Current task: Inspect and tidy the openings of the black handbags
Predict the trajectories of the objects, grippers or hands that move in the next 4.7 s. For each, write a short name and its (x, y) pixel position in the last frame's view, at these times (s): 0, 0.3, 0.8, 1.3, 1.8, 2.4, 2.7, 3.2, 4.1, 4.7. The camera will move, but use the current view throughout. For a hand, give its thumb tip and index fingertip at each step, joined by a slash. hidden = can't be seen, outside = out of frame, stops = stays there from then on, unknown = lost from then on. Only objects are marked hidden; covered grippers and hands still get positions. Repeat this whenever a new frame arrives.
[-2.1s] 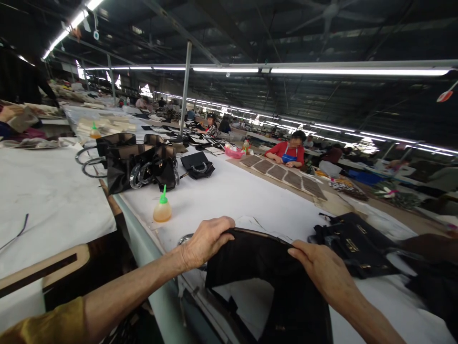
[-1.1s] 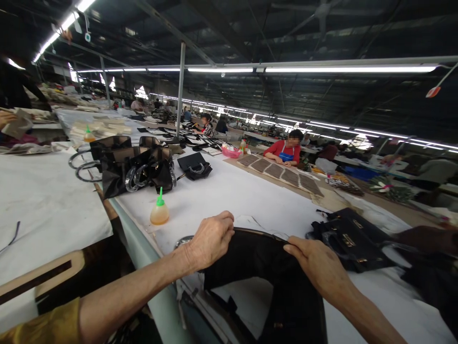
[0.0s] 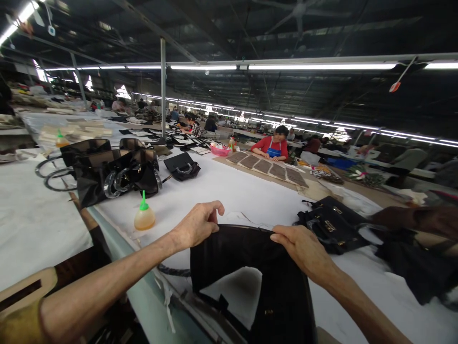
black handbag: (250, 280) (247, 282) (251, 289) (252, 292) (250, 295) (248, 293) (247, 293) (252, 302) (239, 282) (237, 286)
left hand: (216, 229)/(222, 219) (208, 235)/(225, 229) (222, 240)/(236, 237) (242, 239)/(239, 243) (227, 241)/(238, 244) (242, 248)/(232, 247) (243, 241)/(231, 247) (253, 244)/(246, 248) (235, 237)/(238, 226) (245, 230)/(241, 233)
right hand: (274, 233)/(282, 248) (267, 235)/(274, 247) (269, 240)/(282, 253) (271, 242)/(281, 255) (254, 234)/(265, 246) (250, 235)/(264, 249) (250, 237)/(263, 250) (255, 239)/(255, 248) (268, 246)/(263, 242) (267, 242)/(266, 247)

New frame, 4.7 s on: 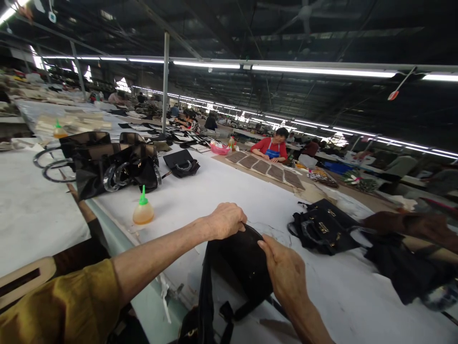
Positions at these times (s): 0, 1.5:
black handbag: (233, 280) (227, 271)
left hand: (243, 228)/(238, 230) (214, 231)/(216, 229)
right hand: (263, 240)/(262, 245) (204, 313)/(206, 292)

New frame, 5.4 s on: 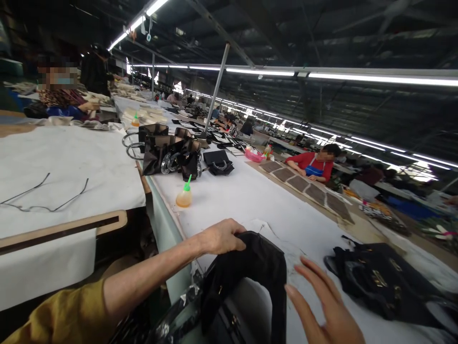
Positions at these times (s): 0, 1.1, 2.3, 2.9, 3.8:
black handbag: (243, 290) (237, 285) (234, 283) (233, 287) (240, 293)
left hand: (242, 249)/(246, 251) (240, 255)/(250, 247) (236, 249)/(242, 247) (231, 244)/(242, 248) (247, 246)/(244, 242)
right hand: (287, 279)/(286, 257) (254, 239)/(242, 236) (250, 231)/(242, 240) (248, 243)/(234, 232) (261, 243)/(259, 243)

